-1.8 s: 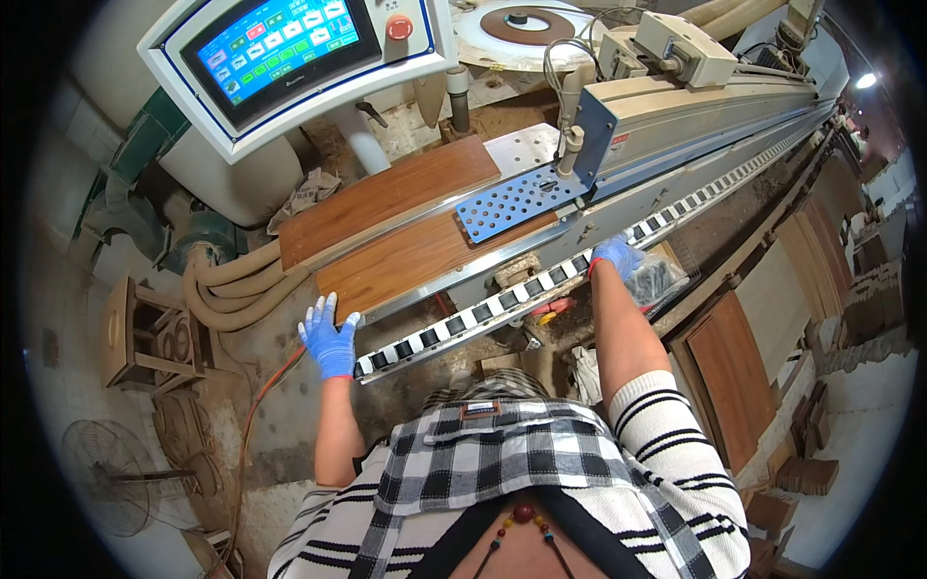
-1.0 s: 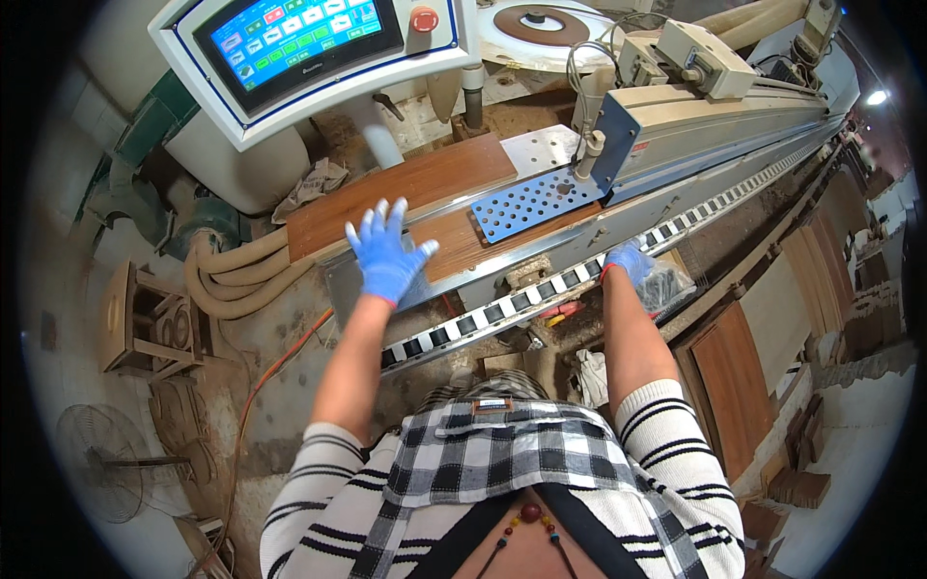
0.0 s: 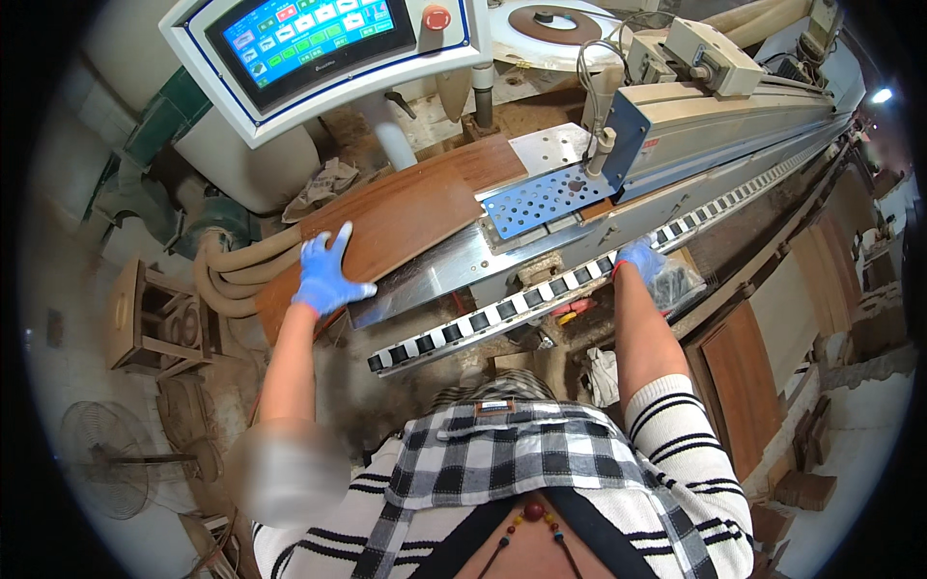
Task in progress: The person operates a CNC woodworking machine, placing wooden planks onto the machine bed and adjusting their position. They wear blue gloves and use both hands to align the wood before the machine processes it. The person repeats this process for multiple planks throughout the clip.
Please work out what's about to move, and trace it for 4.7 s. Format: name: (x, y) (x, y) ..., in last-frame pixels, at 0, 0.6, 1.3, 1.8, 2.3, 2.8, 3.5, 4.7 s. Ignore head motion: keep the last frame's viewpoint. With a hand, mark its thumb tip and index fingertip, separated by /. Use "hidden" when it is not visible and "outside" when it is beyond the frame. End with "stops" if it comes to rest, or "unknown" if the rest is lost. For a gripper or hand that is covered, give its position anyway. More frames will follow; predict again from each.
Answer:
brown wooden plank: (371, 243) (422, 258) (432, 254) (432, 255) (441, 254) (449, 253) (491, 232) (593, 210)
brown wooden plank: (435, 165) (435, 165) (435, 165) (435, 165) (435, 165) (435, 165) (435, 165) (371, 265)
left hand: (372, 291)/(346, 224) (446, 286)/(427, 241) (360, 314)/(333, 292) (362, 313)/(333, 292) unknown

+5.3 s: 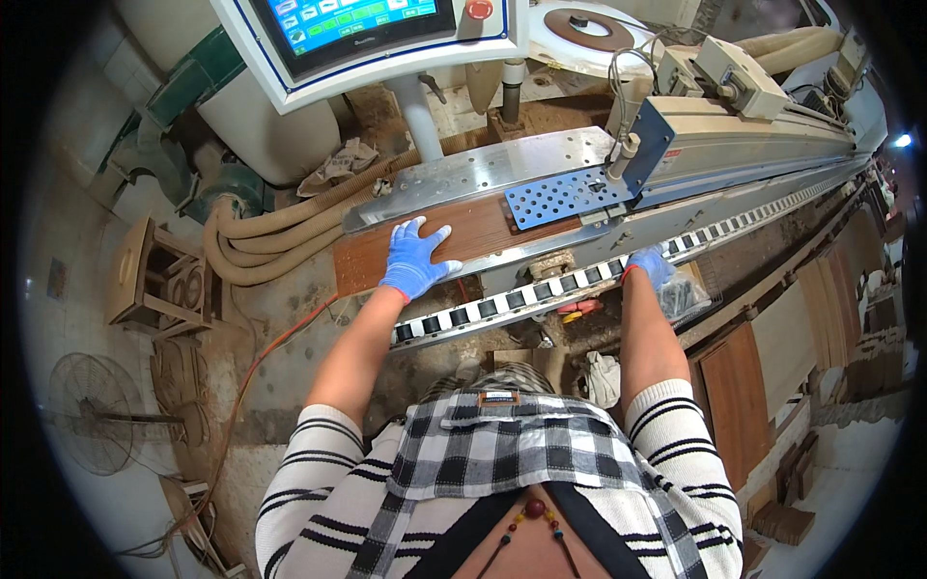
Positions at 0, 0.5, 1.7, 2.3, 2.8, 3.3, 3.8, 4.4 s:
brown wooden plank: (442, 239) (453, 239) (451, 241) (452, 240) (453, 240) (476, 235) (503, 214) (602, 210)
left hand: (458, 267)/(444, 228) (379, 293)/(349, 264) (377, 290)/(350, 269) unknown
right hand: (664, 243)/(665, 271) (662, 243)/(662, 270) (659, 244)/(666, 272) (657, 245)/(666, 271) (656, 245)/(667, 271) (658, 244)/(665, 270) (664, 296)/(677, 302) (697, 522)/(692, 521)

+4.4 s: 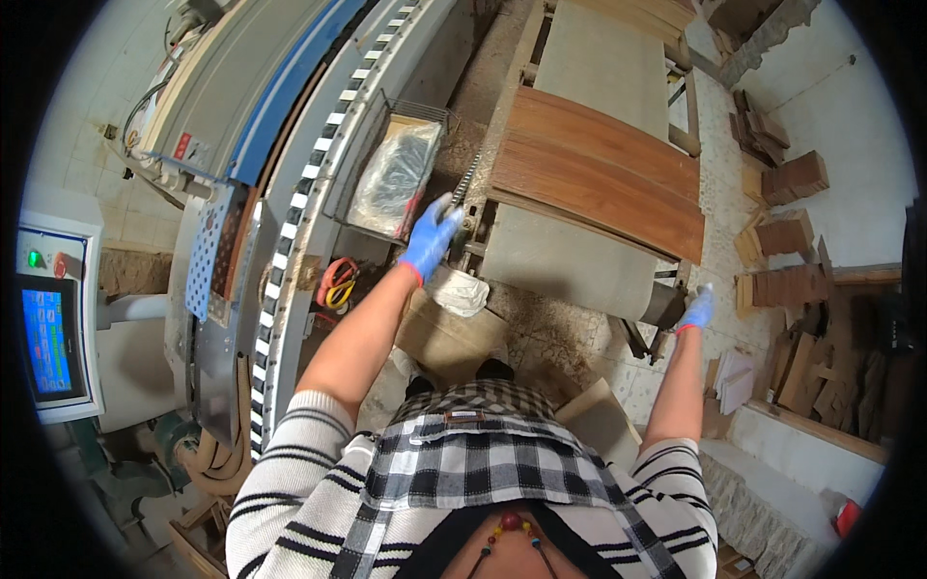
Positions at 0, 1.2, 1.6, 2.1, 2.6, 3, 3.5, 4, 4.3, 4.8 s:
stack of wooden planks: (601, 171) (555, 315) (343, 375) (166, 359) (180, 329) (179, 347) (173, 336) stops
brown wooden plank: hidden hidden hidden hidden hidden (192, 314) (269, 404) (245, 329) (239, 323) (252, 284)
left hand: (464, 212)/(448, 195) (442, 311)/(437, 294) (236, 446)/(248, 414) (160, 470)/(171, 447) (151, 432)/(166, 414) (167, 444)/(167, 434) (249, 515)/(245, 499) (243, 429)/(223, 431) (239, 424)/(227, 434) (236, 381)/(222, 394)
right hand: (704, 284)/(699, 283) (694, 304)/(671, 293) (527, 222)/(494, 218) (138, 227)/(156, 229) (168, 202)/(194, 200) (172, 236)/(178, 208) (263, 335)/(255, 316) (323, 204)/(321, 188) (358, 151)/(367, 162) (347, 156)/(380, 161)

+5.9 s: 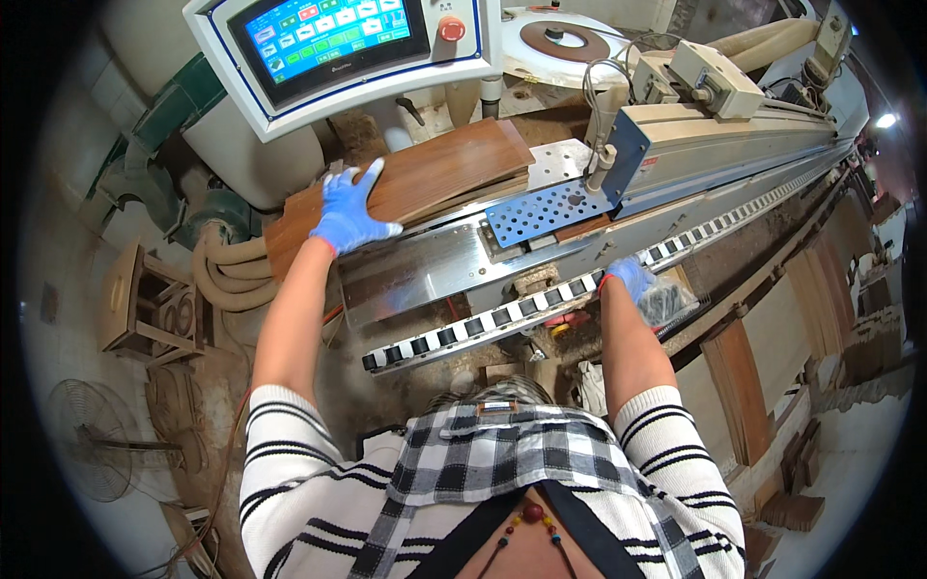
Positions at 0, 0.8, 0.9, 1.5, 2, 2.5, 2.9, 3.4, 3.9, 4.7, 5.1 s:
brown wooden plank: (398, 187) (432, 270) (435, 263) (434, 262) (434, 260) (433, 261) (451, 257) (470, 252) (504, 239) (504, 239) hidden
brown wooden plank: hidden (408, 175) (408, 175) (408, 175) (408, 175) (408, 175) (408, 175) (408, 175) (408, 175) (396, 188) (379, 314)
left hand: (395, 231)/(380, 161) (445, 297)/(437, 251) (452, 283)/(441, 246) (364, 313)/(337, 291) (360, 312)/(336, 291) (361, 311)/(337, 291) (384, 305)/(361, 284) (403, 299)/(383, 279) (448, 258)/(432, 236) (389, 236)/(374, 169) (374, 358)/(360, 294)

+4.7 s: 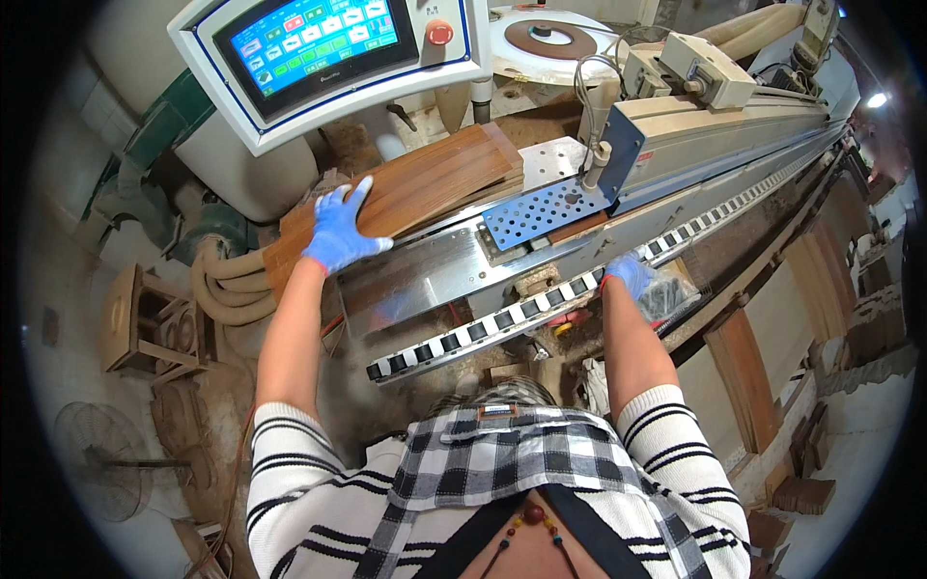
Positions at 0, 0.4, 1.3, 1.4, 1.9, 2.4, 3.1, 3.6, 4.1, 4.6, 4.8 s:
brown wooden plank: (391, 195) (381, 324) (432, 267) (433, 266) (433, 266) (435, 265) (457, 259) (484, 249) (573, 229) stops
brown wooden plank: hidden (401, 182) (401, 182) (401, 182) (401, 182) (401, 182) (401, 182) (401, 182) (401, 182) (402, 185) (391, 213)
left hand: (387, 244)/(368, 178) (379, 368)/(360, 304) (373, 322)/(342, 296) (366, 324)/(339, 301) (365, 321)/(338, 301) (365, 321)/(338, 301) (389, 312)/(363, 290) (423, 298)/(398, 276) (418, 224)/(400, 187) (405, 222)/(387, 161) (386, 259)/(365, 190)

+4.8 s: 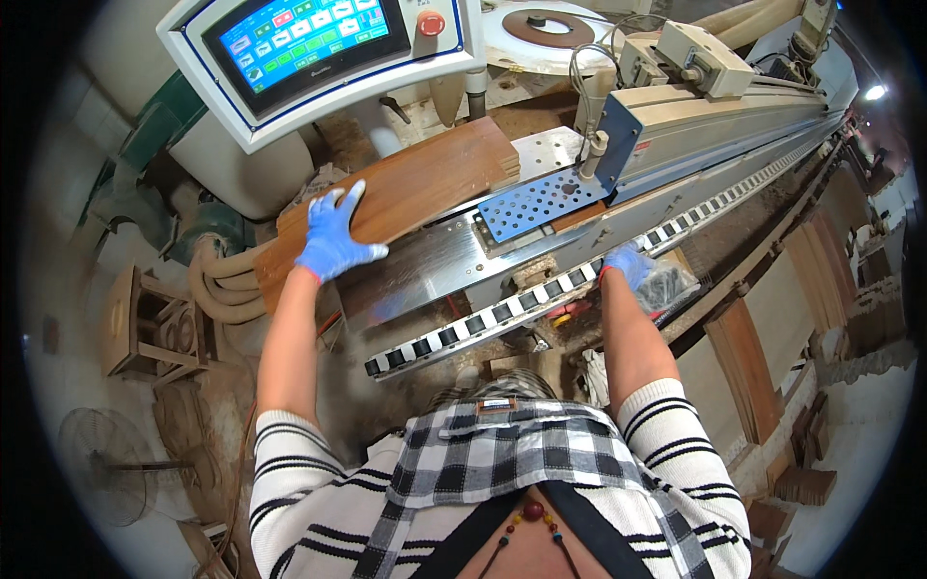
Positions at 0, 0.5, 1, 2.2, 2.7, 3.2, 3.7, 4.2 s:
brown wooden plank: (385, 207) (399, 306) (429, 262) (427, 260) (428, 261) (430, 259) (467, 248) (500, 235)
left hand: (381, 253)/(358, 185) (404, 346)/(386, 287) (448, 283)/(425, 247) (359, 320)/(328, 304) (359, 320)/(326, 303) (362, 318)/(330, 303) (401, 300)/(377, 284) (441, 252)/(426, 233)

